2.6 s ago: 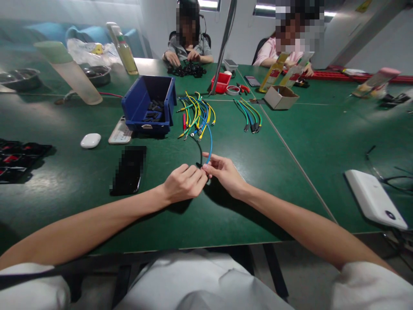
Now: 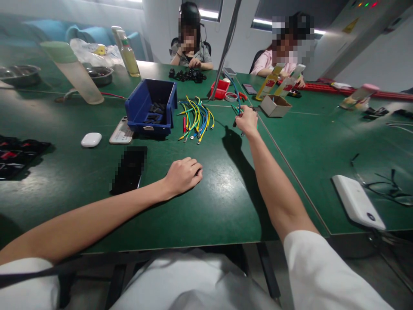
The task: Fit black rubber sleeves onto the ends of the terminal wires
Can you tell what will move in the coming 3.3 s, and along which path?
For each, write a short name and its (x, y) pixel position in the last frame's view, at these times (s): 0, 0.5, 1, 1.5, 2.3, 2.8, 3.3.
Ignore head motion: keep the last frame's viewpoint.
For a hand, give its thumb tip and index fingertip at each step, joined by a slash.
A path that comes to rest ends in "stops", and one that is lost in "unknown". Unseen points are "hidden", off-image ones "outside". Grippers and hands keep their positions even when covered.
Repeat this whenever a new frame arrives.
blue terminal wire with black sleeve: (237, 96) (236, 112) stops
right hand: (238, 118)/(239, 108) (238, 125)/(239, 116) (239, 128)/(239, 119) (242, 128)/(242, 121) (244, 129)/(244, 124) (244, 129)/(244, 125) (243, 125)/(244, 123)

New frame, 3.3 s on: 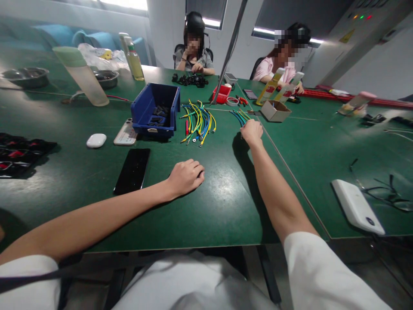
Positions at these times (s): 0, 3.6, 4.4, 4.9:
black rubber sleeve: hidden hidden (178, 137) (206, 174)
right hand: (244, 129)/(245, 127) (219, 132)/(220, 131) stops

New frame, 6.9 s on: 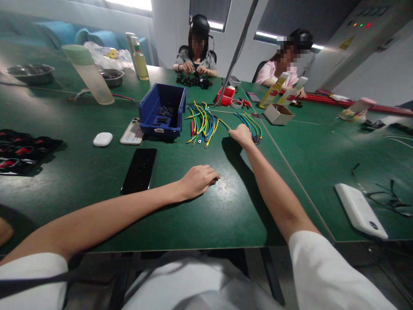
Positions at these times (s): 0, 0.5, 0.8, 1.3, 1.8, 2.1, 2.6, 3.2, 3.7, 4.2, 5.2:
yellow terminal wire: (223, 123) (223, 120) (222, 120) (228, 117) (232, 124) (237, 129) (245, 139) (251, 143) stops
black rubber sleeve: (214, 181) (214, 180) (214, 179) (211, 168) stops
left hand: (215, 181)/(219, 181) (216, 182)/(218, 181) (215, 181)/(218, 180) (212, 173)/(216, 169) (211, 171)/(213, 170) (211, 169)/(213, 169) (213, 170)/(214, 168) stops
right hand: (230, 134)/(233, 134) (226, 131)/(230, 131) (222, 133)/(224, 132) (218, 131)/(223, 131) (220, 137)/(225, 138) (223, 144)/(227, 144) (228, 153)/(233, 153) (229, 158)/(234, 158) (226, 159)/(231, 159) stops

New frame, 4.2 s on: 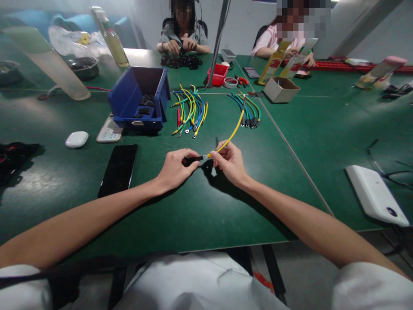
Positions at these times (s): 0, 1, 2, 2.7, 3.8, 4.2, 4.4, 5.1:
right hand: (211, 152)/(218, 151) (210, 153)/(217, 151) (209, 155)/(216, 153) (208, 155)/(215, 154) (207, 157)/(214, 155) (206, 158)/(214, 155) stops

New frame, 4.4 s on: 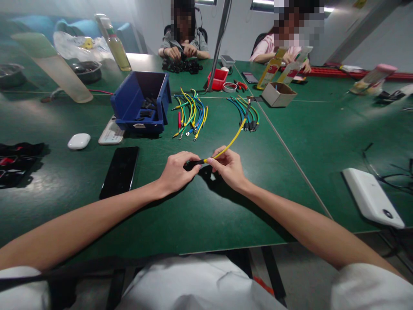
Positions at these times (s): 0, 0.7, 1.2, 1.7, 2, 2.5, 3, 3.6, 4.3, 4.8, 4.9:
yellow terminal wire: (237, 133) (234, 138) (233, 138) (232, 140) (231, 141) stops
right hand: (207, 161)/(214, 158) (206, 163)/(212, 159) (205, 162)/(212, 160) (205, 164)/(211, 160) (212, 153)/(214, 156) (212, 152)/(217, 154) (212, 153)/(217, 154) stops

